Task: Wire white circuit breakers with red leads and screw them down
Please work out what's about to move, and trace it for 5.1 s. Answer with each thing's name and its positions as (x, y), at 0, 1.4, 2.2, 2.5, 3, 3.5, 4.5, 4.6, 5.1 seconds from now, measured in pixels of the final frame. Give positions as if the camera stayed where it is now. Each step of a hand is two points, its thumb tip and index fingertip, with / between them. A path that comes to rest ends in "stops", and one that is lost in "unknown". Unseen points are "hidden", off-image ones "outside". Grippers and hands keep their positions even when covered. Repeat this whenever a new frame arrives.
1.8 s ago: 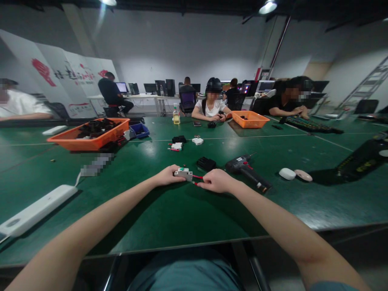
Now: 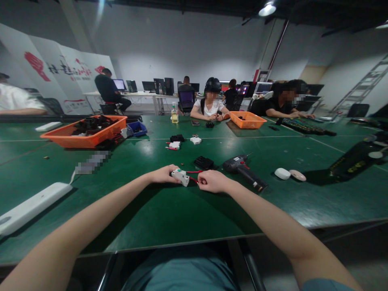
short red lead: (198, 181) (196, 175) (196, 176) (196, 177) (195, 173) (196, 173) (197, 169) stops
left hand: (180, 183)/(182, 179) (181, 183)/(183, 180) (181, 172)/(179, 179) (179, 167)/(181, 176) (176, 160)/(178, 175) stops
right hand: (201, 186)/(202, 185) (200, 176)/(200, 176) (198, 177)/(200, 177) (196, 180)/(199, 178) (196, 180)/(197, 175) (197, 182)/(195, 176) (206, 166)/(203, 161) (208, 165)/(204, 161) (210, 167)/(204, 165)

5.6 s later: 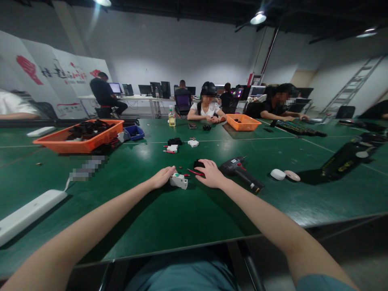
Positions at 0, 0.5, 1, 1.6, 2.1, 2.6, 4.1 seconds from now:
white circuit breaker: (179, 181) (179, 181) (179, 181) (179, 181) (179, 181) (179, 181) (193, 169)
short red lead: (186, 175) (186, 175) (186, 175) (186, 175) (181, 170) (178, 172) (177, 168)
left hand: (176, 166)/(177, 177) (176, 166)/(177, 177) (176, 166)/(177, 177) (176, 166)/(178, 177) (176, 166)/(178, 174) (175, 171)/(174, 173) (175, 171)/(177, 169)
right hand: (197, 176)/(195, 169) (201, 174)/(200, 171) (200, 175)/(197, 170) (201, 175)/(201, 172) (204, 174)/(203, 174) (202, 175)/(202, 173) (197, 174)/(195, 168)

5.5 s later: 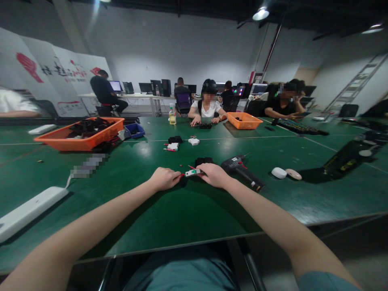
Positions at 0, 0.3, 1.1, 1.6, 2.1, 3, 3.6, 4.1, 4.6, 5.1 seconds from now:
black cordless screwdriver: (241, 170) (241, 170) (241, 170) (241, 170) (241, 170) (241, 170) (237, 169) (240, 153) (203, 170) (201, 170)
right hand: (199, 175)/(196, 171) (199, 177)/(195, 172) (198, 177)/(195, 172) (197, 177)/(195, 173) (196, 178)/(194, 174) (201, 167)/(200, 161) (232, 173)/(240, 174) (238, 155)/(235, 155) (208, 168)/(202, 175) (204, 168)/(199, 174)

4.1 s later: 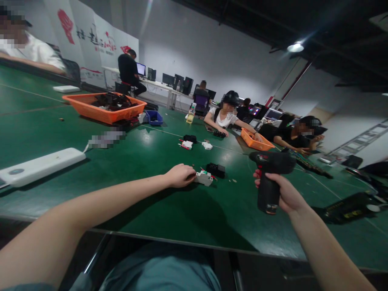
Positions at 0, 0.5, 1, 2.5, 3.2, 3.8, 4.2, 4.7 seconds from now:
black cordless screwdriver: (271, 173) (245, 180) (242, 179) (261, 173) (250, 185) (256, 188) stops
right hand: (263, 174)/(258, 172) (239, 177)/(230, 182) (235, 177)/(227, 181) (252, 172)/(250, 175) (244, 188)/(250, 187) (208, 185)/(208, 172) (206, 187)/(207, 184) (207, 189)/(207, 179)

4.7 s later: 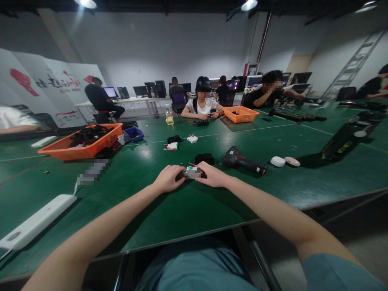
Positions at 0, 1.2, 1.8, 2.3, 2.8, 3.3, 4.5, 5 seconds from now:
white circuit breaker: (192, 172) (189, 174) (178, 173) stops
short red lead: (193, 165) (199, 166) (196, 173) stops
left hand: (185, 178)/(186, 171) (180, 176)/(184, 174) (169, 176)/(171, 174) stops
right hand: (197, 180)/(194, 171) (207, 169)/(205, 166) (205, 174)/(204, 173) (203, 174)/(203, 174) (202, 173)/(203, 174) (202, 171)/(201, 172) (201, 174)/(201, 174) (200, 174)/(200, 174)

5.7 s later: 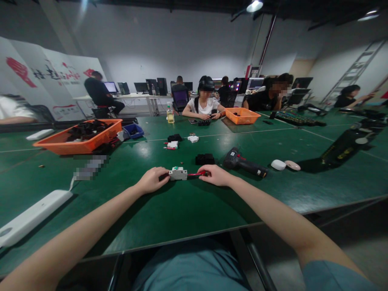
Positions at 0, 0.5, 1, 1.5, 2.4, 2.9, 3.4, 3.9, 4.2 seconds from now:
black cordless screwdriver: (242, 162) (242, 162) (242, 162) (242, 162) (241, 163) (239, 163) (229, 169) (217, 175) (215, 174)
right hand: (200, 178)/(198, 175) (200, 179)/(198, 175) (200, 179)/(198, 175) (200, 179)/(198, 175) (242, 167)/(243, 161) (235, 166)/(238, 165) (225, 168)/(217, 172) (210, 177)/(208, 181) (207, 174)/(207, 181)

